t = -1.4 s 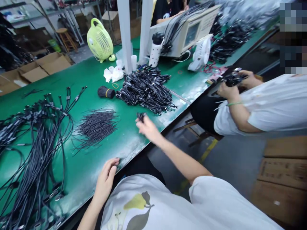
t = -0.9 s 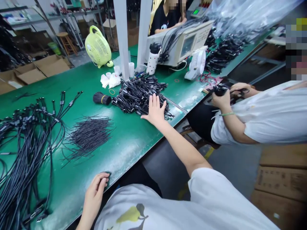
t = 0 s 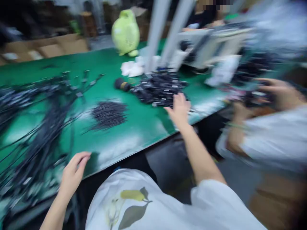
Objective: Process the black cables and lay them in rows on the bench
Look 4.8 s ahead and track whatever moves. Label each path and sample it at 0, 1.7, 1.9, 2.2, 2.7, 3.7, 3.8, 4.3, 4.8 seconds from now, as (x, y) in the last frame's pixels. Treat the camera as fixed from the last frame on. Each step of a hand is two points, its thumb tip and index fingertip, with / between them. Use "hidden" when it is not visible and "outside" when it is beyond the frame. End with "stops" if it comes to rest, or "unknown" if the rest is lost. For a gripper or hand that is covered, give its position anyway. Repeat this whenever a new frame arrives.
long black cable with connectors: hidden (97, 104) (119, 142) (118, 150) (101, 133) (110, 142) stops
right hand: (165, 108)/(175, 97) (132, 113)/(129, 110) (135, 148)/(136, 149) (131, 150)/(134, 151) (139, 135)/(135, 134) (114, 147)/(116, 143) (112, 144)/(113, 139) (118, 132)/(117, 140) (113, 139)/(113, 139)

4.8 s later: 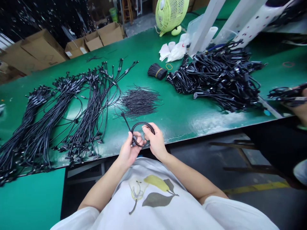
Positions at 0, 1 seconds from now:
left hand: (131, 130)/(138, 136) (145, 140)/(148, 140)
right hand: (143, 127)/(143, 128) (150, 120)/(143, 122)

